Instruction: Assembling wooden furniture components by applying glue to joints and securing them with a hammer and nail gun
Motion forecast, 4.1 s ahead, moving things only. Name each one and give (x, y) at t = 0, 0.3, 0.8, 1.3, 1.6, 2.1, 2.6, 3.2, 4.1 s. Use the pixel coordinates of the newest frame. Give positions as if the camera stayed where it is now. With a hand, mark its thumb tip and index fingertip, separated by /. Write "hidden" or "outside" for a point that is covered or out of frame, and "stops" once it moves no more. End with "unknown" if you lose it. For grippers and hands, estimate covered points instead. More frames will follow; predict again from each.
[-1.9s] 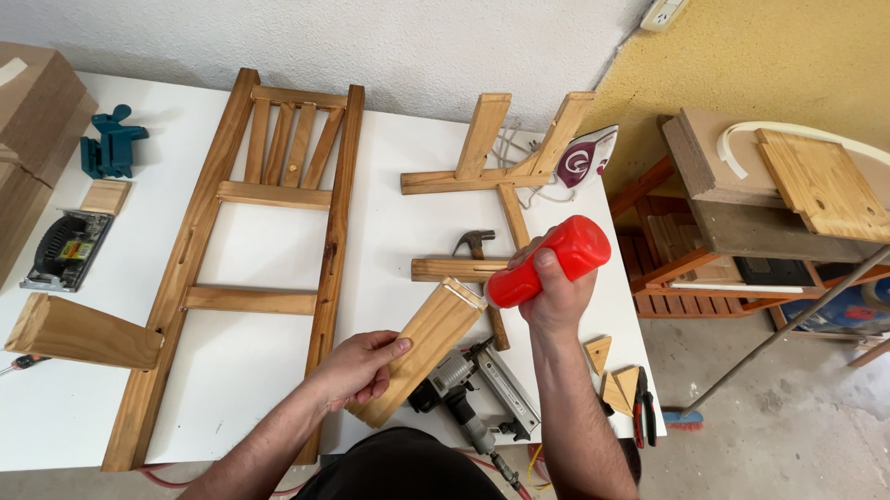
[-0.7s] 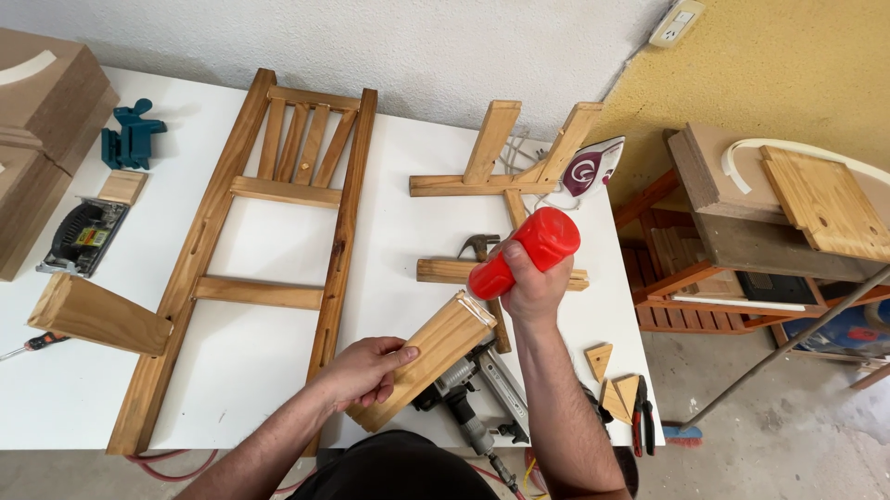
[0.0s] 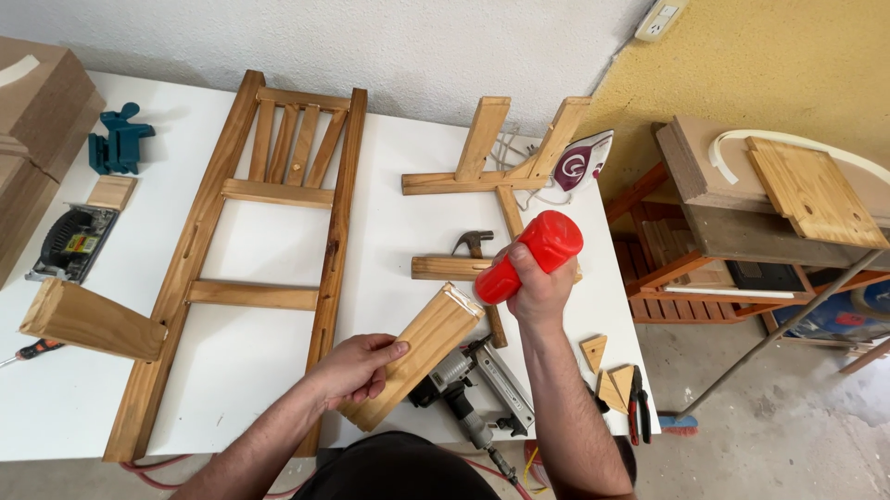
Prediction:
red glue bottle: (528, 258) (533, 263) (555, 267) (566, 323) (567, 315) (574, 313) stops
flat wooden rail with tenons: (416, 353) (416, 352) (417, 350) (374, 319) (351, 317) (353, 310) (330, 325) (319, 319) (319, 314)
claw hammer: (485, 289) (485, 289) (485, 289) (485, 289) (485, 289) (490, 285) (457, 277) (451, 262) (435, 264)
wooden chair leg assembly: (510, 212) (510, 212) (510, 212) (510, 212) (510, 212) (510, 212) (507, 222) (509, 220) (522, 237)
left hand: (407, 347)/(408, 348) (405, 342)/(405, 347) (403, 340)/(403, 341) (337, 318)/(351, 307) (325, 311)/(332, 307) (328, 310)/(334, 305) (305, 323)/(310, 316) (298, 317)/(302, 311) (303, 315)/(303, 310)
right hand: (514, 250)/(523, 243) (510, 256)/(534, 238) (545, 263)/(557, 240) (579, 321)/(556, 310) (568, 311)/(556, 306) (482, 315)/(490, 303) (446, 299)/(454, 291) (394, 266)/(406, 252) (419, 273)/(428, 276)

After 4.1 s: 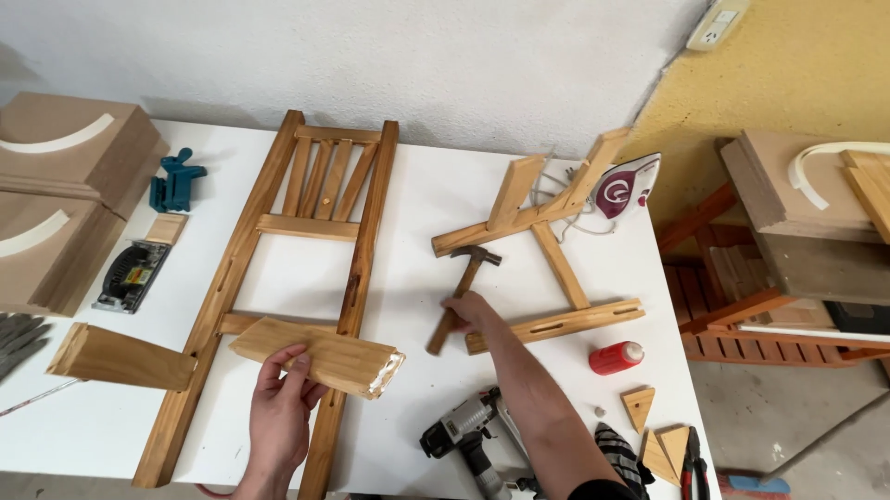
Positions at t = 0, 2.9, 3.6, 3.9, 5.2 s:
flat wooden rail with tenons: (317, 356) (172, 239) (173, 242) (176, 240) (194, 232)
claw hammer: (459, 294) hidden hidden (418, 471) (163, 195)
left hand: (300, 357)/(302, 351) (192, 245)/(171, 236) (193, 250)/(176, 249) (196, 251)/(187, 249) (207, 253)/(200, 255)

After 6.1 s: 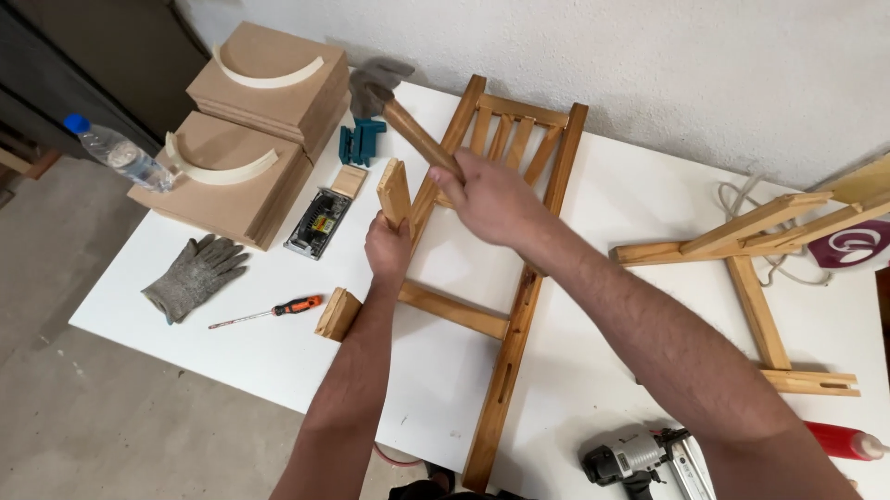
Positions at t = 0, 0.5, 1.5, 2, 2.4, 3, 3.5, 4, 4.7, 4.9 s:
claw hammer: (439, 162) (444, 190) (432, 172) (466, 209) (434, 190) (431, 189) (430, 186) (432, 172) (438, 186) (439, 167)
left hand: (404, 223)/(395, 218) (403, 224)/(392, 221) (400, 229)/(389, 221) (416, 198)/(373, 173) (406, 182)/(391, 170) (406, 184)/(395, 176) (407, 189)/(394, 178) (408, 185)/(393, 173) stops
right hand: (430, 174)/(454, 193) (440, 195)/(461, 217) (427, 186)/(446, 205) (452, 213)/(466, 218) (426, 194)/(447, 213) (417, 204)/(441, 214) (419, 201)/(445, 211) (423, 186)/(448, 202) (426, 200)/(453, 214) (416, 177)/(448, 193)

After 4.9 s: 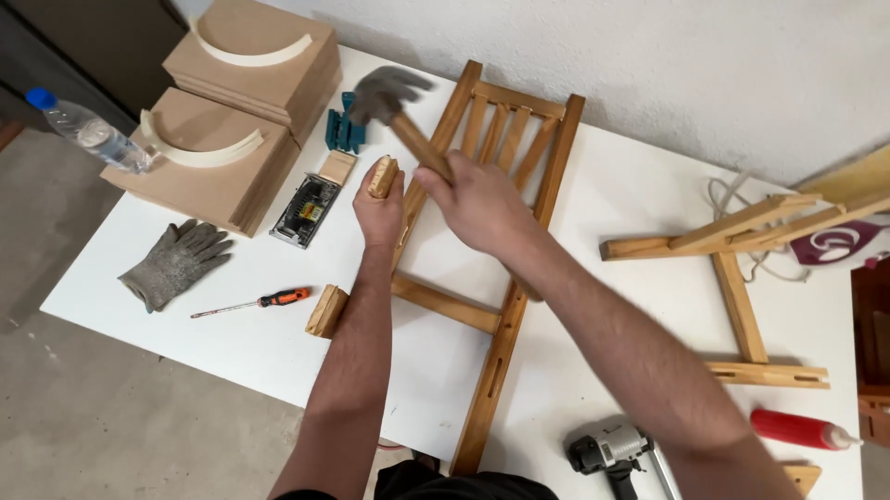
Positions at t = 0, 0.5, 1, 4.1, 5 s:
flat wooden rail with tenons: (382, 179) (395, 200) (386, 199) (436, 221) (436, 221)
claw hammer: (435, 164) (575, 369) (568, 338) (590, 338) (590, 338)
left hand: (401, 172)/(386, 159) (390, 161)/(382, 157) (368, 154)/(362, 160) unknown
right hand: (412, 175)/(444, 190) (568, 369)/(566, 377) (557, 342)/(572, 333) (702, 345)/(739, 363) (758, 209)/(807, 204)

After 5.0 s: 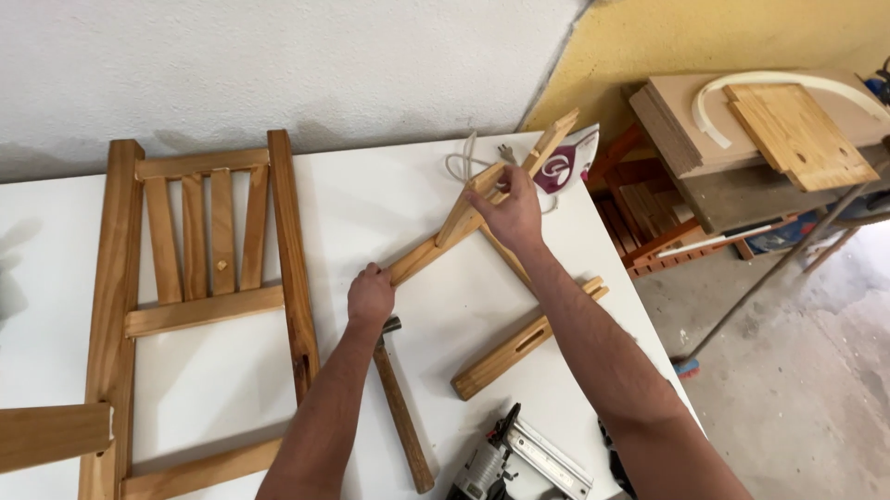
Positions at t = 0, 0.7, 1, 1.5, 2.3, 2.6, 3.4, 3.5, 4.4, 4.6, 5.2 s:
claw hammer: (398, 403) (398, 403) (398, 403) (398, 403) (382, 392) (373, 391) (482, 464) (499, 458) (491, 477) stops
wooden chair leg assembly: (506, 256) (521, 260) (522, 262) (520, 261) (521, 258) (521, 258) (521, 258) (521, 258) (508, 272) (489, 292) (495, 292)
pneumatic nail gun: (515, 464) (515, 464) (515, 464) (515, 464) outside (685, 499) (669, 385) (660, 381) (658, 383) (675, 387) (663, 387)
left hand: (393, 286)/(387, 278) (391, 287)/(384, 277) (391, 288)/(384, 277) (387, 290)/(382, 278) (397, 417)/(364, 382) (386, 413)/(352, 383) outside/(468, 465) outside/(490, 453) (459, 372)/(449, 349) (425, 386)/(416, 363) (441, 406)/(422, 385)
right hand: (467, 194)/(502, 170) (547, 131)/(579, 112) (549, 133)/(574, 117) (534, 232)/(546, 220) outside outside (633, 395)/(643, 388) (627, 393)/(637, 376) (629, 397)/(648, 379) (632, 401)/(642, 392) (461, 421)/(459, 422)

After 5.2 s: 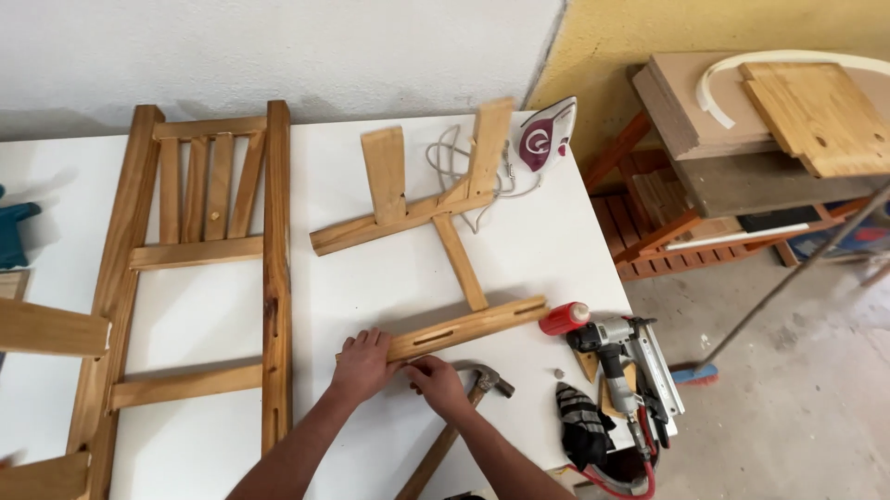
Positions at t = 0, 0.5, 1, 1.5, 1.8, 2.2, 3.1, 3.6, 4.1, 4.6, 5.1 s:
claw hammer: (446, 436) (446, 436) (453, 430) (485, 416) (462, 367) (442, 337) (446, 340) (436, 352) (425, 354) (429, 351) (437, 355)
wooden chair leg assembly: (460, 261) (426, 238) (455, 235) (475, 248) (483, 245) (481, 231) (482, 229) (482, 229) (471, 225) (476, 261) (427, 230)
left hand: (401, 364)/(386, 343) (410, 323)/(379, 299) (392, 311)/(376, 289) (419, 316)/(395, 296) (443, 288)/(407, 265) (452, 274)/(404, 228) (456, 248)/(414, 204) (465, 228)/(426, 194) (457, 187)/(427, 164) (407, 369)/(383, 341) (340, 393)/(319, 358)
right hand: (407, 373)/(407, 375) (408, 371)/(416, 368) (444, 438)/(462, 447) (481, 413)/(485, 411) (464, 365)/(466, 380) (446, 339)/(447, 359) (451, 342)/(453, 359) (437, 349)/(441, 367) (428, 356)/(437, 369) (432, 354)/(440, 369) (441, 361)/(448, 379)

